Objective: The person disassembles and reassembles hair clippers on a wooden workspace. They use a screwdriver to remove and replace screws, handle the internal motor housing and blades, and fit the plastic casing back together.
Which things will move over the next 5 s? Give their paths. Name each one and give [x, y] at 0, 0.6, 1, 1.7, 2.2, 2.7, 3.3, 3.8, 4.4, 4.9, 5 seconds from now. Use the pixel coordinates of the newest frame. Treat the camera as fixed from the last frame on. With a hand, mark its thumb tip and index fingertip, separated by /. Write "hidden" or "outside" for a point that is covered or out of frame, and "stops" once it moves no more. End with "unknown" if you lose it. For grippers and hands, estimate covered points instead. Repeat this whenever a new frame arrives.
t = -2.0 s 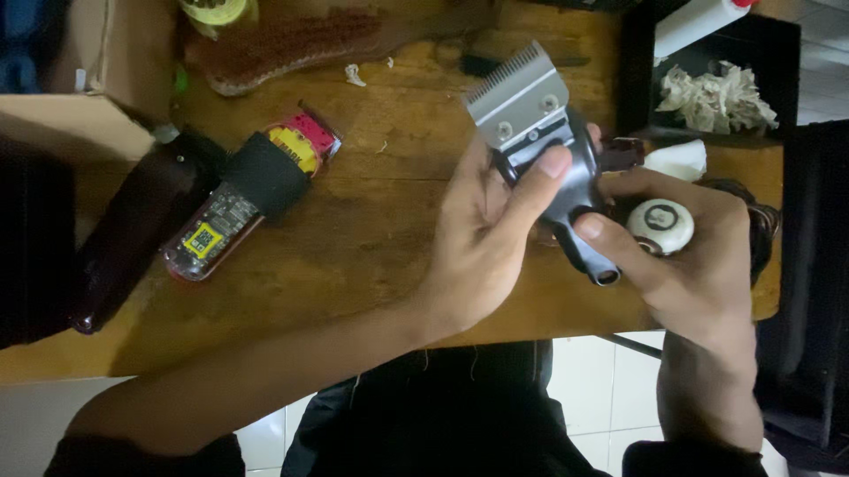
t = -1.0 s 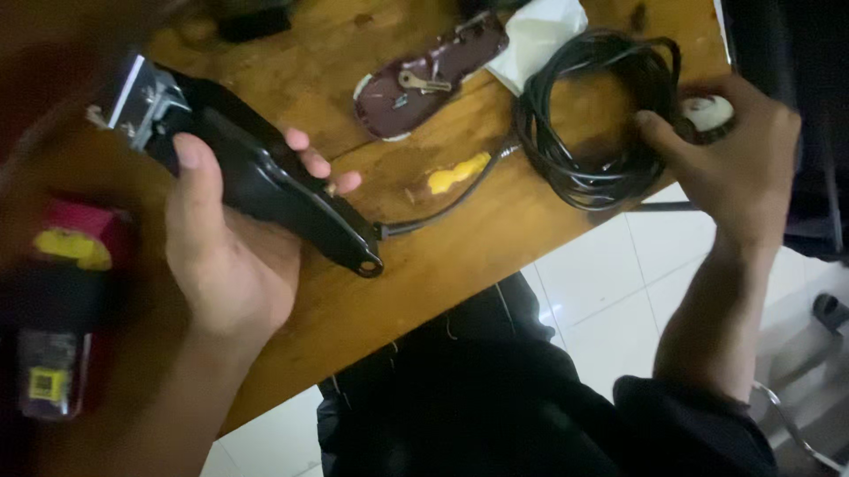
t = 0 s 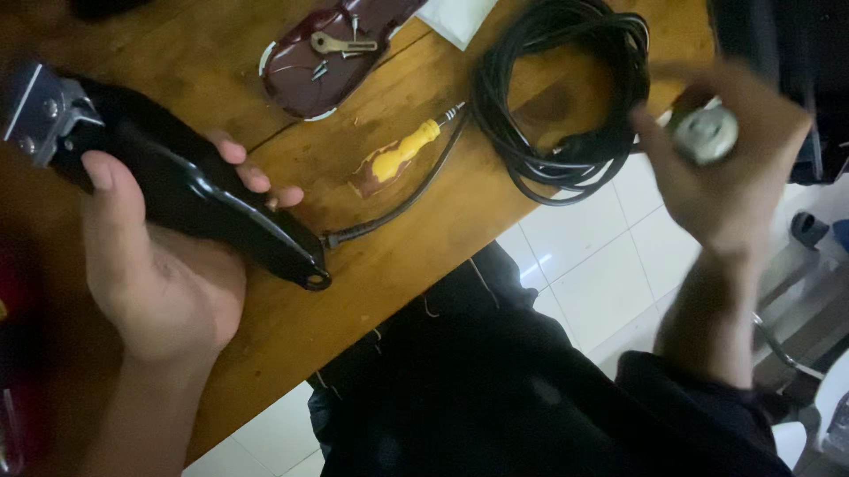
black hair clipper: [172, 179] [165, 196] [165, 187] [135, 191] [168, 218] [176, 232] [171, 233] [161, 237] [186, 239] [203, 240] [202, 240]
stars-and-stripes screwdriver: [704, 131] [628, 155] [618, 110] [601, 157] outside outside outside outside outside outside outside
silver toothed clipper blade: [36, 114] [48, 121] [43, 114] outside [62, 128] [74, 139] [72, 136] [55, 137] [93, 139] [145, 141] [142, 138]
coiled black power cord: [560, 101] [557, 111] [557, 88] [533, 113] [494, 175] stops
left hand: [97, 181]/[189, 160] [111, 177]/[187, 155] [107, 172]/[176, 138] [72, 166]/[144, 135] [133, 194]/[164, 152] [134, 205]/[164, 162] [136, 204]/[166, 171] [125, 209]/[153, 169] [161, 209]/[176, 169] [188, 212]/[202, 170] [189, 219]/[205, 169]
right hand: [638, 117]/[656, 83] [585, 192]/[575, 160] [566, 119]/[587, 101] [550, 185]/[549, 142] outside outside outside outside outside [219, 5]/outside outside

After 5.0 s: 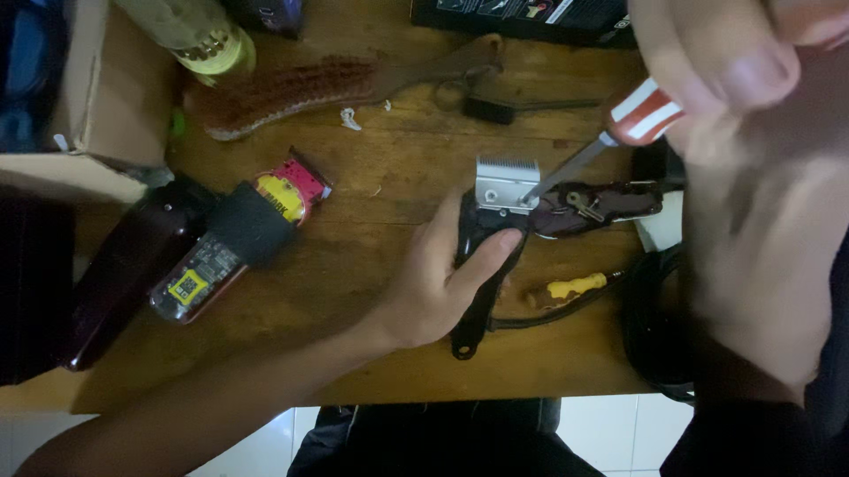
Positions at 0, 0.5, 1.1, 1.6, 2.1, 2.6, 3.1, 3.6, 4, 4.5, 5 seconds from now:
black hair clipper: [488, 252] [482, 245] [475, 237] [477, 243] [476, 247] [471, 242] [473, 246] [470, 242] [463, 239] [455, 230] [451, 231]
stars-and-stripes screwdriver: [654, 106] [667, 54] [643, 52] [644, 48] [694, 80] [686, 81] [764, 52] [809, 75] [678, 211] [775, 131] [704, 140]
silver toothed clipper blade: [507, 183] [492, 173] [478, 164] [486, 173] [485, 174] [480, 167] [475, 163] [475, 160] [466, 165] [455, 159] [444, 163]
left hand: [510, 239]/[510, 213] [499, 222]/[501, 204] [495, 220]/[495, 205] [493, 220]/[492, 202] [492, 221]/[495, 202] [491, 216]/[489, 209] [491, 208]/[495, 194] [489, 214]/[484, 200] [483, 217]/[475, 196] [479, 210]/[463, 193] [472, 211]/[461, 187]
right hand: [688, 174]/[657, 136] [701, 177]/[669, 139] [722, 178]/[693, 141] [761, 139]/[718, 105] outside outside unknown

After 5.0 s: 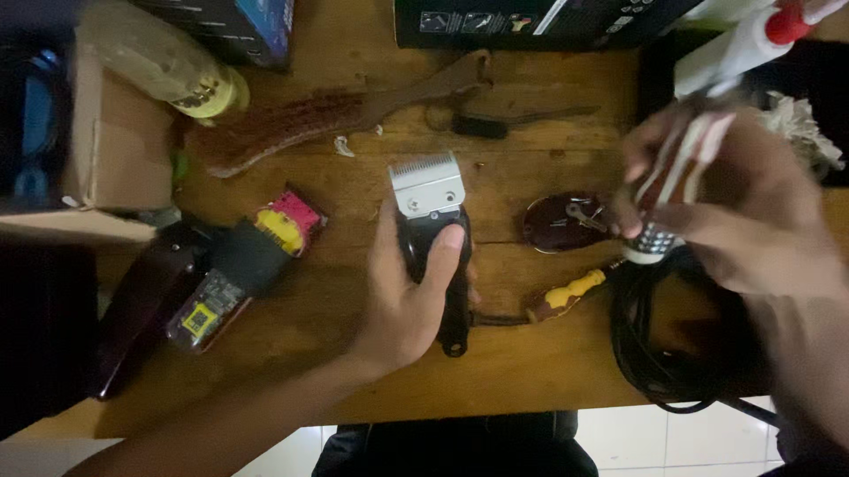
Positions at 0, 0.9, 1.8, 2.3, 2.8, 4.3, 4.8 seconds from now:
black hair clipper: [436, 252] [440, 255] [449, 263] [455, 260] [464, 241] [475, 246] [477, 250]
stars-and-stripes screwdriver: [687, 152] [510, 149] [649, 195] [693, 170] [676, 184] [689, 199] [683, 200]
silver toothed clipper blade: [426, 184] [434, 187] [458, 189] [476, 188] [482, 159] [509, 183] [509, 188]
left hand: [454, 232]/[446, 206] [460, 237]/[451, 208] [459, 231]/[464, 216] [478, 236]/[468, 230] [445, 223]/[459, 215] [483, 252]/[469, 242] [485, 255]/[463, 245]
right hand: [670, 212]/[648, 158] [498, 168]/[513, 140] [619, 234]/[627, 165] [683, 202]/[674, 147] [674, 219]/[663, 180] [701, 226]/[680, 175] [706, 221]/[708, 185]

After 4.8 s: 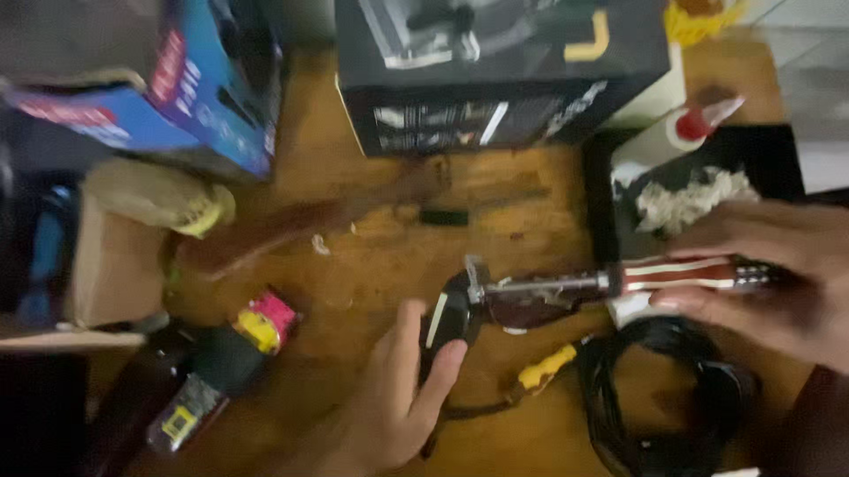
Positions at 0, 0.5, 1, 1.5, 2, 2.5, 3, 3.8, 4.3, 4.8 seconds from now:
stars-and-stripes screwdriver: [643, 276] [674, 275] [675, 270] [674, 242] [678, 244] [678, 252] [684, 260] [667, 264] [657, 258] [667, 274]
left hand: [457, 344]/[439, 334] [463, 347]/[447, 342] [463, 343]/[444, 338] [458, 342]/[442, 336] [460, 341]/[446, 335] [459, 340]/[443, 334] [463, 340]/[445, 331] [459, 339]/[441, 331] [454, 334]/[433, 317] [461, 341]/[446, 332]
right hand: [667, 296]/[665, 260] [703, 275]/[705, 262] [723, 270]/[698, 261] [706, 234]/[703, 227] [706, 228]/[704, 222] [710, 239]/[708, 233] [711, 238]/[709, 233] [731, 223]/[727, 215] [748, 230]/[744, 221] [743, 244]/[735, 226]

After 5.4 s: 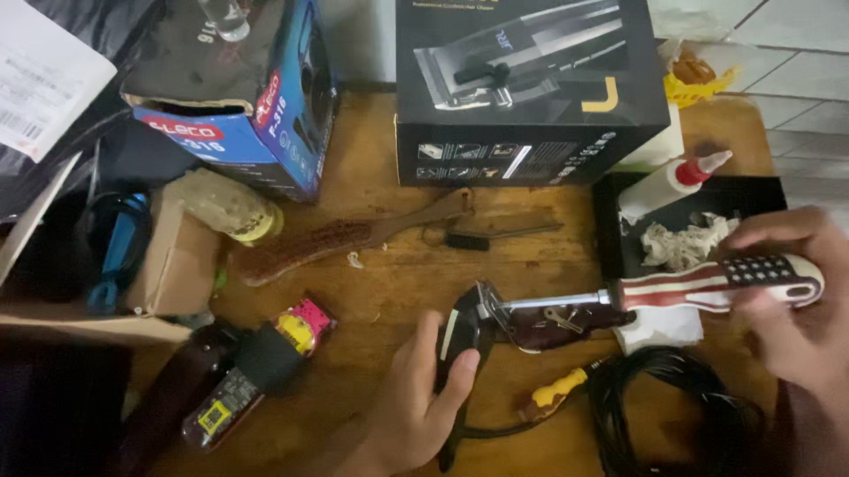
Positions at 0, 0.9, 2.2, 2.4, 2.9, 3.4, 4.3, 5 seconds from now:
stars-and-stripes screwdriver: [663, 290] [652, 292] [581, 318] [606, 305] [580, 269] [565, 277] [676, 246] [669, 298]
silver toothed clipper blade: [492, 305] [487, 300] [457, 298] [465, 302] [496, 314] [506, 312] [627, 285] [616, 292]
left hand: [474, 350]/[459, 347] [466, 349]/[452, 343] [431, 303]/[461, 312] [434, 306]/[461, 304] [474, 321]/[487, 316] [488, 331]/[489, 326] [474, 320]/[485, 320] [470, 316]/[481, 317]
right hand: [725, 291]/[752, 245] [718, 280]/[706, 256] [612, 343]/[607, 310] [617, 333]/[597, 295] [561, 314]/[553, 301] [531, 328]/[546, 326] [649, 288]/[659, 279] [660, 316]/[658, 291]

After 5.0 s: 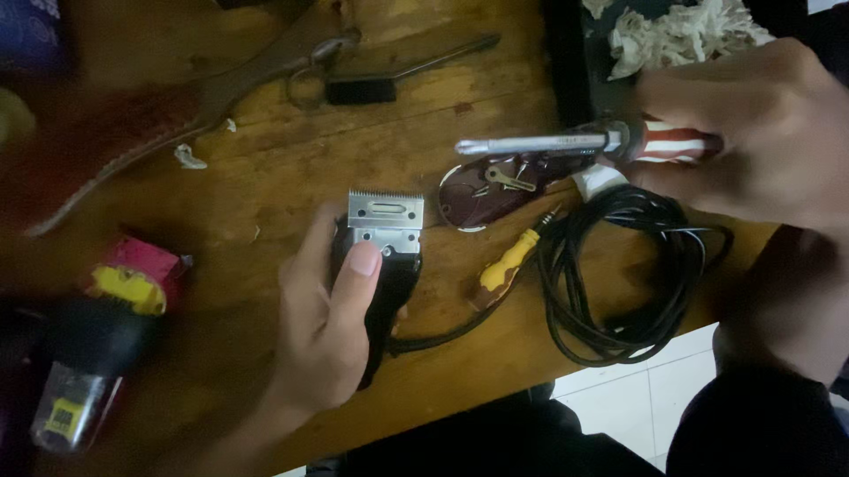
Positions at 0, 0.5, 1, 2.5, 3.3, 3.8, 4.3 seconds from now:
black hair clipper: [378, 282] [380, 285] [386, 298] [386, 299] [385, 305] stops
stars-and-stripes screwdriver: [643, 140] [625, 131] [601, 138] [711, 100] [705, 123] [708, 143] [649, 138]
silver toothed clipper blade: [574, 147] [564, 155] [557, 157] [564, 152] stops
left hand: [371, 240]/[395, 227] [369, 244]/[396, 221] [371, 252]/[402, 232] [372, 255]/[401, 240] [369, 257]/[399, 253] [370, 255]/[398, 243] [373, 258]/[403, 250]
right hand: [629, 167]/[629, 133] [620, 162]/[610, 127] [607, 162]/[595, 135] [665, 163]/[681, 143] [657, 171]/[657, 132] [669, 187]/[667, 161] [628, 184]/[635, 162]

